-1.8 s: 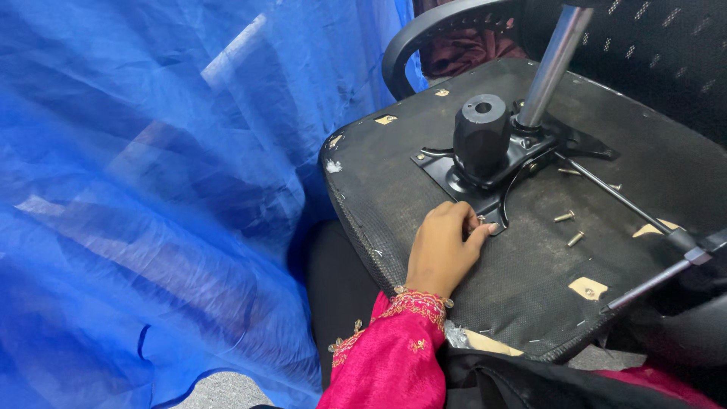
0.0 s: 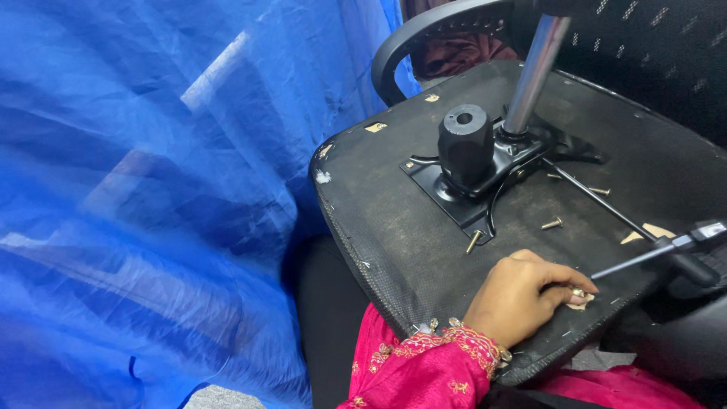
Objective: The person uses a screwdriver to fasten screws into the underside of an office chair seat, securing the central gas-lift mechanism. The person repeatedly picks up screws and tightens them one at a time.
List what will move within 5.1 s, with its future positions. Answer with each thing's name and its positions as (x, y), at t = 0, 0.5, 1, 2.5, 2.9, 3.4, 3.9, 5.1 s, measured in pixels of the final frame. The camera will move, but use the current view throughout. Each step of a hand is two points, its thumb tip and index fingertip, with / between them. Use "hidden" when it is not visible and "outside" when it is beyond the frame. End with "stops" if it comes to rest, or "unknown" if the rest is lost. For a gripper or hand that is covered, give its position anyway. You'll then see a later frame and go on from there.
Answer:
black-handled screwdriver: (685, 242) (672, 234) (667, 231) (643, 217) (636, 215) (636, 214) (635, 216) (626, 177)
metal screw: (577, 294) (570, 293) (562, 297) (555, 293) (556, 293) (554, 293) (553, 293) hidden
left hand: (573, 294)/(589, 285) (568, 295)/(577, 282) (573, 309)/(565, 291) (565, 304)/(558, 291) (565, 303)/(558, 288) (565, 303)/(557, 289) (562, 302)/(557, 289) (585, 282)/(576, 264)
right hand: outside outside/(710, 167) (723, 153)/(702, 165) (696, 123)/(692, 148) (715, 81)/outside outside (723, 90)/outside (613, 214)/(580, 174)

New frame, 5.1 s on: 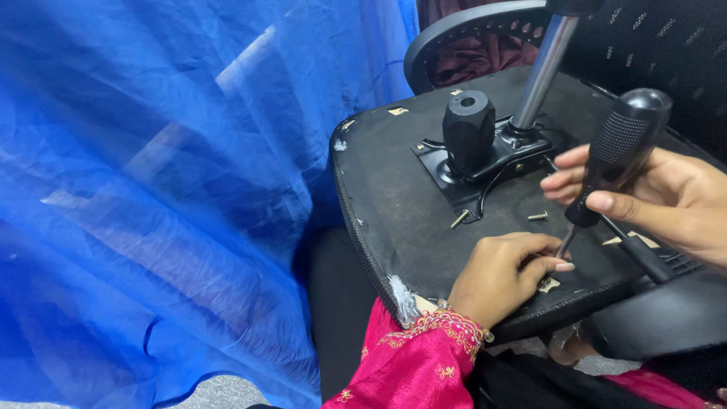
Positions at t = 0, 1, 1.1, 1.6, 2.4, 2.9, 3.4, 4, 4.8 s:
black-handled screwdriver: (609, 165) (591, 171) (594, 176) (617, 179) (625, 183) (595, 181) (616, 182) (603, 190) (617, 203)
left hand: (563, 263)/(558, 247) (561, 261)/(560, 251) (560, 263)/(559, 252) (571, 274)/(561, 261) (566, 271)/(560, 263) (553, 267)/(556, 258) (565, 274)/(554, 266) (562, 277)/(558, 267) (563, 278)/(551, 268)
right hand: (594, 199)/(567, 162) (595, 212)/(568, 188) (595, 219)/(572, 189) (589, 243)/(583, 203) (582, 245)/(580, 209) (592, 229)/(572, 204) (585, 241)/(580, 208) (596, 238)/(573, 210) (599, 244)/(574, 225)

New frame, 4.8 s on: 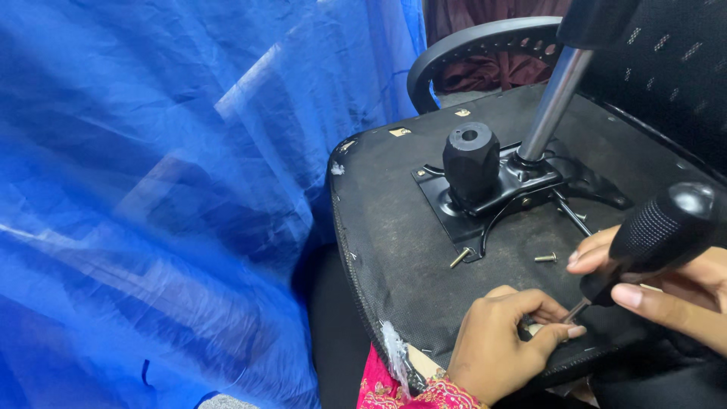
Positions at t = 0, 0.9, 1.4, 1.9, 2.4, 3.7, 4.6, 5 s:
black-handled screwdriver: (640, 247) (635, 223) (646, 248) (660, 255) (640, 252) (651, 244) (601, 235) (619, 226)
left hand: (578, 334)/(564, 320) (579, 331)/(562, 321) (567, 336)/(566, 318) (554, 331)/(571, 321) (571, 339)/(567, 320) (572, 334)/(572, 321) (570, 334)/(568, 322) (578, 339)/(564, 315)
right hand: (620, 291)/(591, 267) (608, 289)/(580, 237) (598, 311)/(593, 270) (623, 310)/(585, 249) (596, 313)/(597, 269) (612, 300)/(575, 254) (598, 296)/(580, 256) (590, 295)/(593, 249)

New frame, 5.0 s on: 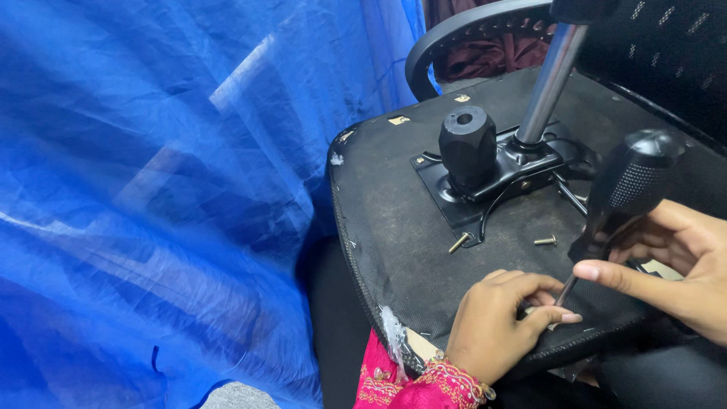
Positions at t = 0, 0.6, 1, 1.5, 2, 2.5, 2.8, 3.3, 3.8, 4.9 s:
black-handled screwdriver: (617, 204) (627, 201) (650, 215) (634, 209) (640, 215) (628, 204) (625, 216) (652, 207) (645, 206) (636, 216)
right hand: (588, 275)/(591, 229) (603, 256)/(588, 222) (589, 274)/(597, 236) (601, 262)/(592, 224) (586, 276)/(590, 244) (603, 262)/(576, 230) (590, 277)/(591, 243) (612, 252)/(582, 213) (597, 270)/(604, 237) (594, 279)/(593, 240)

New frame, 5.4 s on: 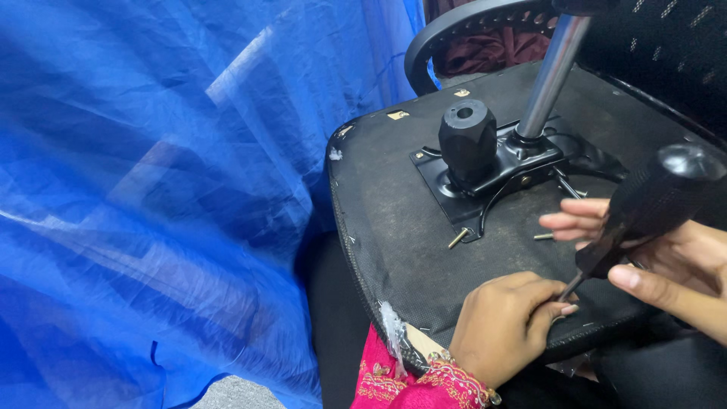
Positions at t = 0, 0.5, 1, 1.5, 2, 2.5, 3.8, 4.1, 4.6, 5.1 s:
black-handled screwdriver: (638, 212) (626, 203) (626, 215) (629, 216) (635, 224) (633, 227) (635, 244) (645, 248) (626, 224) (644, 230)
left hand: (573, 307)/(566, 297) (567, 308)/(568, 294) (571, 311)/(566, 297) (566, 308)/(565, 283) (564, 308)/(562, 300) (572, 308)/(555, 298) (559, 311)/(570, 296) (557, 314)/(571, 297) (574, 319)/(566, 296) (573, 312)/(560, 300)
right hand: (613, 266)/(580, 206) (600, 265)/(592, 223) (597, 276)/(581, 218) (594, 275)/(589, 237) (589, 285)/(583, 249) (589, 290)/(584, 248) (596, 311)/(596, 266) (592, 308)/(583, 253) (607, 278)/(593, 241) (599, 298)/(599, 249)

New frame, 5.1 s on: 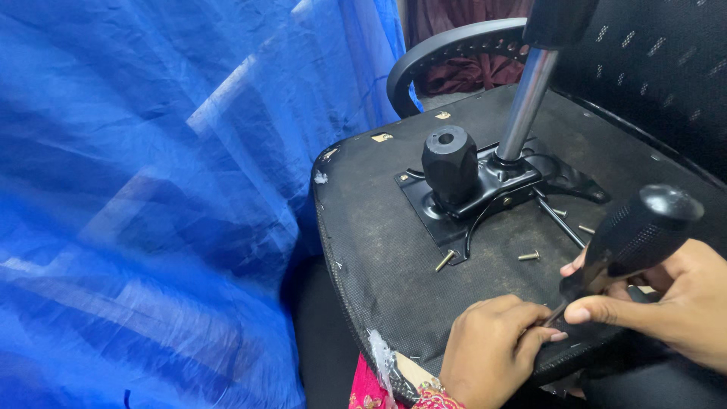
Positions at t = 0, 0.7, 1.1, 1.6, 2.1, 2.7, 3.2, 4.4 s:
black-handled screwdriver: (621, 248) (604, 238) (604, 230) (603, 225) (599, 220) (586, 223) (584, 224) (618, 236)
left hand: (560, 333)/(546, 320) (557, 332)/(550, 324) (556, 329)/(548, 310) (553, 325)/(551, 313) (550, 321)/(554, 313) (537, 324)/(558, 313) (561, 332)/(549, 313) (558, 324)/(551, 307)
right hand: (584, 315)/(580, 266) (590, 289)/(569, 253) (587, 288)/(572, 251) (580, 289)/(572, 252) (569, 286)/(573, 247) (580, 281)/(569, 244) (565, 290)/(564, 247) (578, 292)/(566, 252)

